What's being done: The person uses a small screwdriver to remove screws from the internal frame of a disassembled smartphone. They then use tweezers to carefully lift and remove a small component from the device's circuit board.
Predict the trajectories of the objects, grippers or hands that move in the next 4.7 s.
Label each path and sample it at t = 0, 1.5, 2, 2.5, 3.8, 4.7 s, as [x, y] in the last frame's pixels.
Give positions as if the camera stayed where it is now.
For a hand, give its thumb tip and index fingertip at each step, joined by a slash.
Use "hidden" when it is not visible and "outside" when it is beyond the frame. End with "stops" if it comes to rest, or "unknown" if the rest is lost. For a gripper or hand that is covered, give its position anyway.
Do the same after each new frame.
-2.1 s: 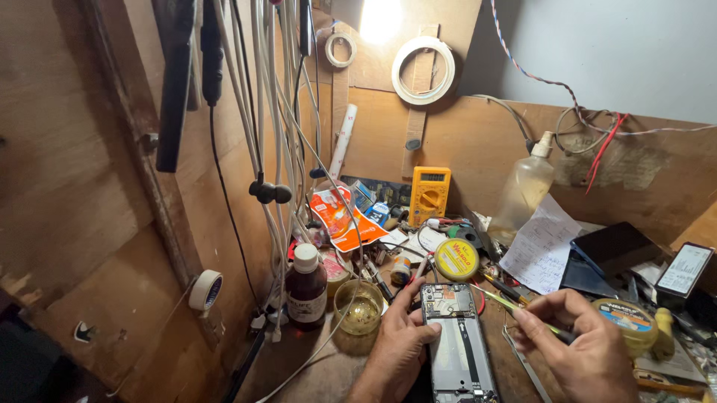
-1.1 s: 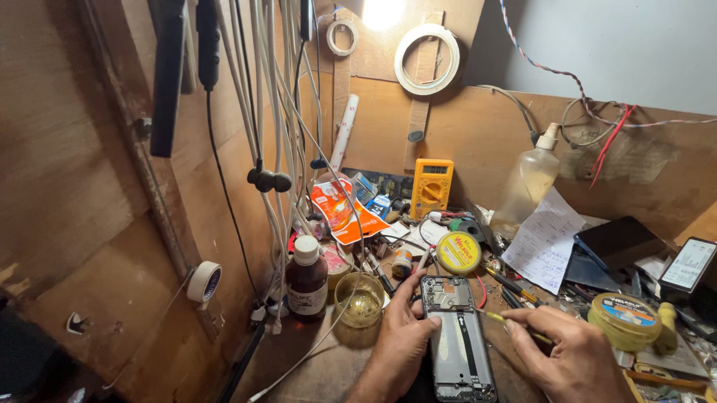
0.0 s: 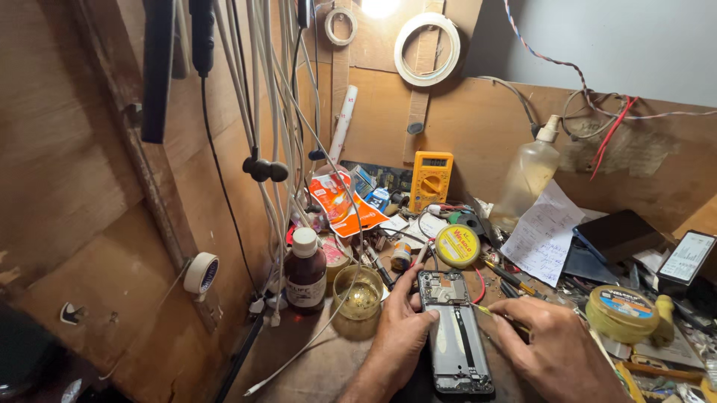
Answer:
small yellow screwdriver with black cap: [506, 321] [527, 315] hidden hidden hidden hidden
curved metal tweezers: [527, 349] [527, 349] [524, 307] [503, 302] [501, 318] [496, 313]
right hand: [494, 323]/[495, 306] [527, 321]/[537, 313] [518, 307]/[523, 303] [474, 300]/[477, 308] [487, 313]/[493, 313] [487, 312]/[490, 307]

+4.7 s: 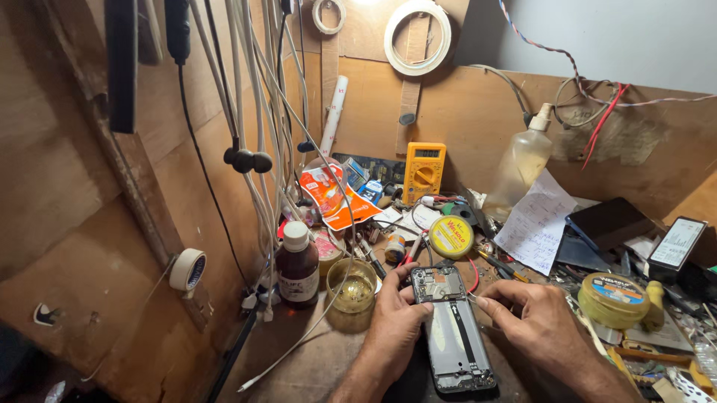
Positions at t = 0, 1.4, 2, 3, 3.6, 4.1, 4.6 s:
curved metal tweezers: [488, 303] [489, 303] [489, 302] [495, 316] stops

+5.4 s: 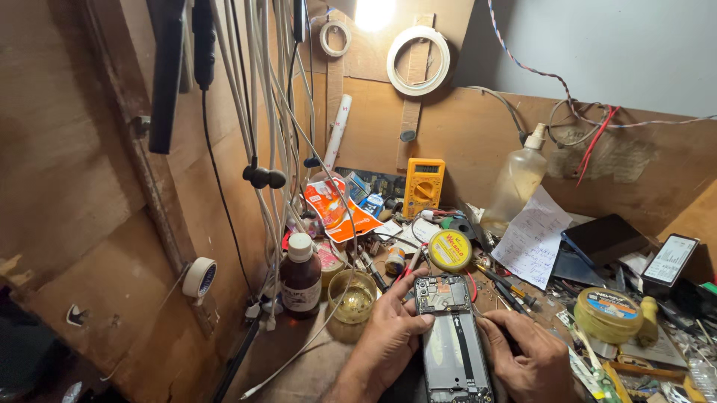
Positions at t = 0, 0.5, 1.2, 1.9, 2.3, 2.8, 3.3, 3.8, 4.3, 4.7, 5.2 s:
small yellow screwdriver with black cap: [504, 293] [504, 293] [504, 293] [504, 293] [504, 293] [504, 293] [504, 293] [504, 293] [504, 293] [518, 305] [517, 309]
curved metal tweezers: [493, 325] [478, 324] [488, 325] [503, 323] [496, 325] [487, 333] [493, 328] [513, 315] [523, 323] [542, 330] [542, 330]
left hand: [431, 322]/[427, 270] [431, 319]/[424, 271] [431, 321]/[428, 275] [433, 322]/[428, 273] [434, 324]/[431, 276] [434, 324]/[433, 277] [434, 322]/[430, 275] [435, 322]/[430, 276] [432, 326]/[431, 278] [437, 317]/[430, 283] [436, 321]/[430, 287]
right hand: [483, 324]/[488, 314] [482, 323]/[484, 315] [484, 323]/[486, 315] [486, 324]/[485, 322] [488, 327]/[491, 315] [486, 332]/[493, 320] [487, 320]/[488, 329] [500, 321]/[498, 337] [506, 346]/[518, 344] [520, 303]/[527, 299] [519, 300]/[529, 303]

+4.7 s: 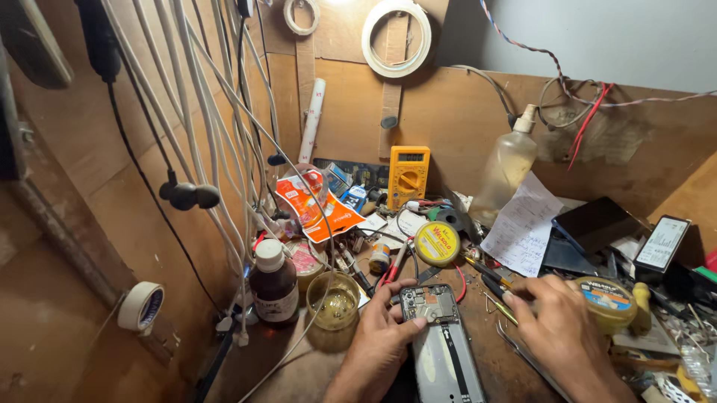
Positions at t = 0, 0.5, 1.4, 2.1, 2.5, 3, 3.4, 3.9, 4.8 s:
opened smartphone: [440, 346] [439, 349] [440, 355] stops
small yellow screwdriver with black cap: [506, 312] [507, 312] [526, 290] [511, 289] [503, 287] [493, 292] [490, 296] [482, 298] [490, 295]
left hand: [423, 321]/[415, 284] [422, 326]/[415, 287] [429, 324]/[416, 292] [429, 331]/[423, 292] [429, 331]/[426, 295] [429, 331]/[426, 294] [429, 332]/[425, 292] [428, 330]/[421, 289] [426, 328]/[426, 294]
right hand: [509, 299]/[517, 294] [509, 294]/[519, 296] [521, 289]/[533, 287] [496, 289]/[493, 275] [486, 288]/[522, 251] [477, 294]/[508, 255] [475, 296]/[504, 256] [466, 303]/[495, 259] [465, 304]/[502, 258]

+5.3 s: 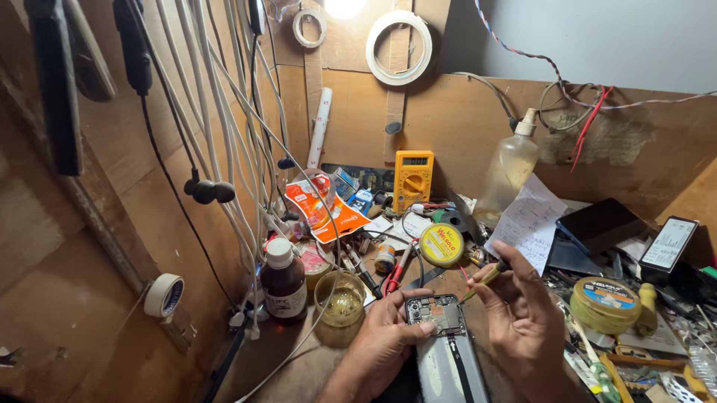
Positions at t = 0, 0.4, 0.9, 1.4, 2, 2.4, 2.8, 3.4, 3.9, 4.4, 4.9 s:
opened smartphone: [445, 354] [445, 352] [447, 350] [445, 351] [444, 350] [446, 350] [447, 350] [445, 350] [447, 348] [445, 338] [449, 341]
small yellow screwdriver with black cap: [484, 281] [492, 278] [509, 289] [505, 298] [504, 301] [496, 305] [493, 306] [484, 307] [506, 302] [508, 290] [498, 284]
left hand: [433, 324]/[431, 291] [430, 325]/[431, 292] [430, 323]/[430, 289] [430, 322]/[428, 288] [429, 321]/[426, 287] [429, 321]/[425, 286] [429, 321]/[427, 287] [429, 319]/[427, 286] [428, 319]/[425, 285] [424, 309]/[415, 274] [434, 302]/[433, 279]
right hand: [476, 288]/[499, 241] [478, 288]/[514, 239] [502, 295]/[547, 248] [499, 304]/[537, 260] [499, 306]/[536, 262] [491, 310]/[525, 269] [487, 314]/[519, 271] [475, 316]/[503, 270] [499, 307]/[547, 264] [504, 289]/[553, 250] [492, 288]/[525, 251]

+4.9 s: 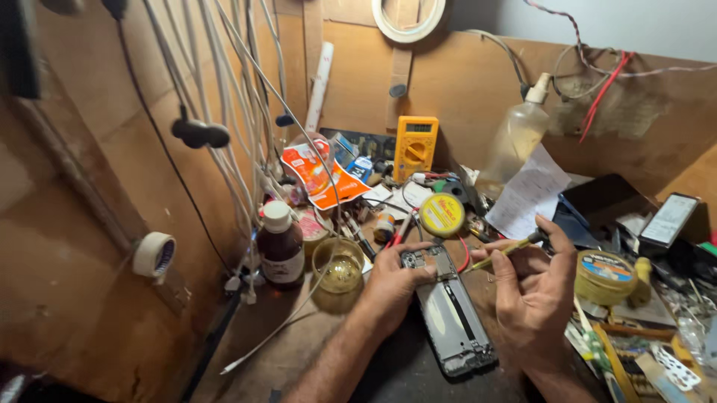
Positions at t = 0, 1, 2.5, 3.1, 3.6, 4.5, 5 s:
small yellow screwdriver with black cap: [503, 252] [496, 254] [512, 256] [511, 256] [515, 261] [506, 269] [494, 273]
left hand: [434, 269]/[433, 247] [436, 294]/[436, 246] [438, 284]/[437, 246] [437, 285]/[435, 247] [439, 297]/[441, 256] stops
right hand: [496, 255]/[534, 218] [478, 263]/[522, 224] [496, 261]/[552, 225] [493, 261]/[551, 227] [500, 263]/[554, 232] [496, 268]/[538, 244] [480, 275]/[520, 252]

